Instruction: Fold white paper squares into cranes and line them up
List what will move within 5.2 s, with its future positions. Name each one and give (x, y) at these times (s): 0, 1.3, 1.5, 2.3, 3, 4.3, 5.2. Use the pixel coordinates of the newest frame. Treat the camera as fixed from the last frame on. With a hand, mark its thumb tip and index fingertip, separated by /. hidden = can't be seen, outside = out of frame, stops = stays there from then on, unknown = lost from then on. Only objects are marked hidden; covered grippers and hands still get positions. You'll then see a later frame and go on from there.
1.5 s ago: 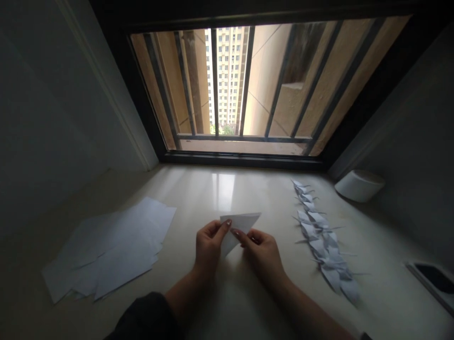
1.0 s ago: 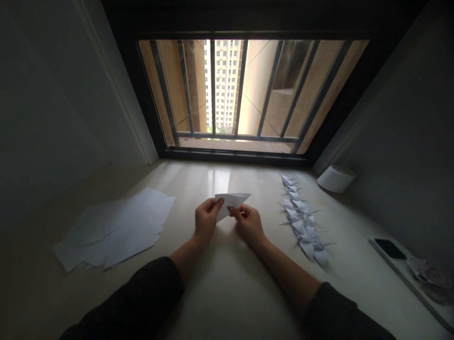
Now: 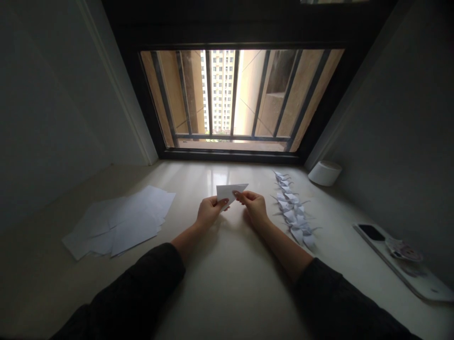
left hand: (230, 200)/(230, 203) (224, 194)/(220, 190) (232, 199)/(230, 199) (226, 190)/(225, 194) (216, 186)/(217, 192) (215, 185)/(216, 182) (219, 187)/(219, 188)
right hand: (237, 192)/(238, 198) (238, 192)/(240, 196) (238, 193)/(239, 197) (235, 195)/(235, 194) (239, 191)/(241, 187) (241, 191)/(242, 185) (233, 200)/(235, 188)

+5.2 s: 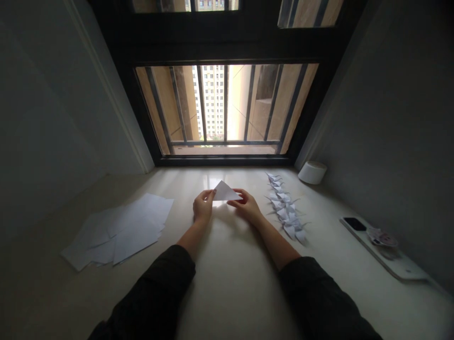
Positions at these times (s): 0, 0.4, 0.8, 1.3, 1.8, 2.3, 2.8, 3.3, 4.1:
right hand: (229, 202)/(231, 191) (231, 196)/(231, 197) (236, 190)/(235, 193) (239, 189)/(239, 193) (239, 190)/(242, 194) (238, 190)/(241, 194) (239, 190)/(244, 188) (239, 190)/(240, 189) (239, 189)/(241, 189)

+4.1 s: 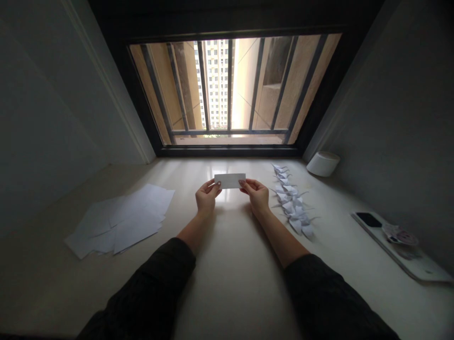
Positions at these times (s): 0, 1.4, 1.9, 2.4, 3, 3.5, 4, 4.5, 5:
left hand: (221, 182)/(216, 179) (226, 186)/(225, 183) (227, 186)/(227, 186) (225, 184)/(223, 184) (224, 184)/(222, 185) (223, 184)/(221, 185) (226, 186)/(223, 185) (229, 191)/(229, 191) (217, 182)/(217, 185)
right hand: (242, 181)/(244, 181) (231, 190)/(232, 185) (231, 191)/(231, 186) (234, 188)/(233, 185) (237, 189)/(232, 188) (238, 189)/(232, 189) (234, 190)/(232, 188) stops

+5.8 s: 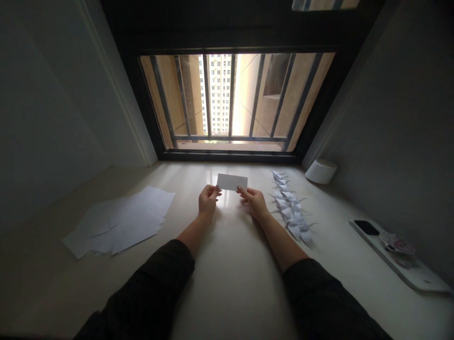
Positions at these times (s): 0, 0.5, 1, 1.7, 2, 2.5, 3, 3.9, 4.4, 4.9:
left hand: (218, 186)/(218, 192) (225, 189)/(217, 178) (227, 191)/(221, 178) (223, 190)/(221, 189) (215, 186)/(214, 189) (214, 187)/(214, 189) (221, 186)/(221, 184) (221, 188)/(219, 187) (224, 188)/(222, 190) (225, 189)/(215, 181)
right hand: (239, 188)/(237, 192) (238, 189)/(236, 194) (240, 187)/(237, 193) (234, 192)/(232, 195) (230, 198)/(234, 182) (237, 190)/(237, 191) (240, 189)/(236, 187) (245, 184)/(243, 188) (242, 186)/(241, 189) (239, 188)/(243, 187)

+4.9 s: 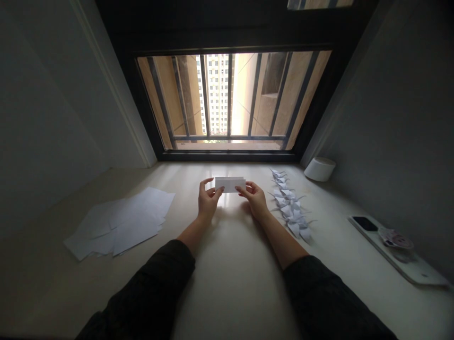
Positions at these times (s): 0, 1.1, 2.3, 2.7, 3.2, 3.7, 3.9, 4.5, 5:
left hand: (224, 188)/(214, 180) (223, 187)/(222, 189) (227, 191)/(226, 191) (226, 190)/(225, 189) (223, 189)/(222, 188) (219, 186)/(217, 189) (217, 185)/(216, 188) (226, 189)/(221, 185) (227, 191)/(227, 194)
right hand: (238, 187)/(242, 186) (241, 185)/(239, 187) (232, 193)/(232, 192) (231, 194)/(232, 192) (236, 190)/(236, 191) (236, 192)/(232, 195) (237, 190)/(230, 195) (235, 190)/(235, 194) (236, 189)/(235, 193)

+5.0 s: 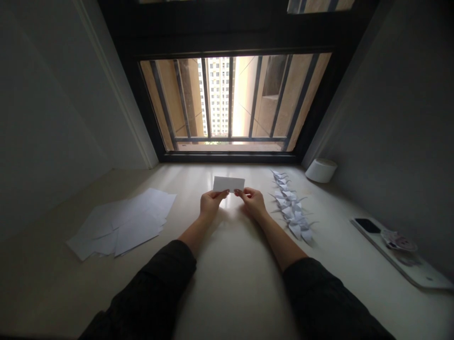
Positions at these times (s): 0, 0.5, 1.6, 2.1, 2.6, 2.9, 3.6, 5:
left hand: (228, 192)/(228, 195) (224, 188)/(226, 193) (226, 191)/(218, 178) (222, 189)/(219, 184) (223, 190)/(221, 186) (227, 190)/(226, 191) (230, 193)/(228, 195) (228, 192)/(227, 196)
right hand: (237, 190)/(236, 195) (243, 186)/(242, 192) (240, 188)/(239, 195) (244, 185)/(241, 190) (245, 185)/(243, 190) (243, 186)/(240, 190) (241, 187)/(238, 191) (232, 197)/(231, 195)

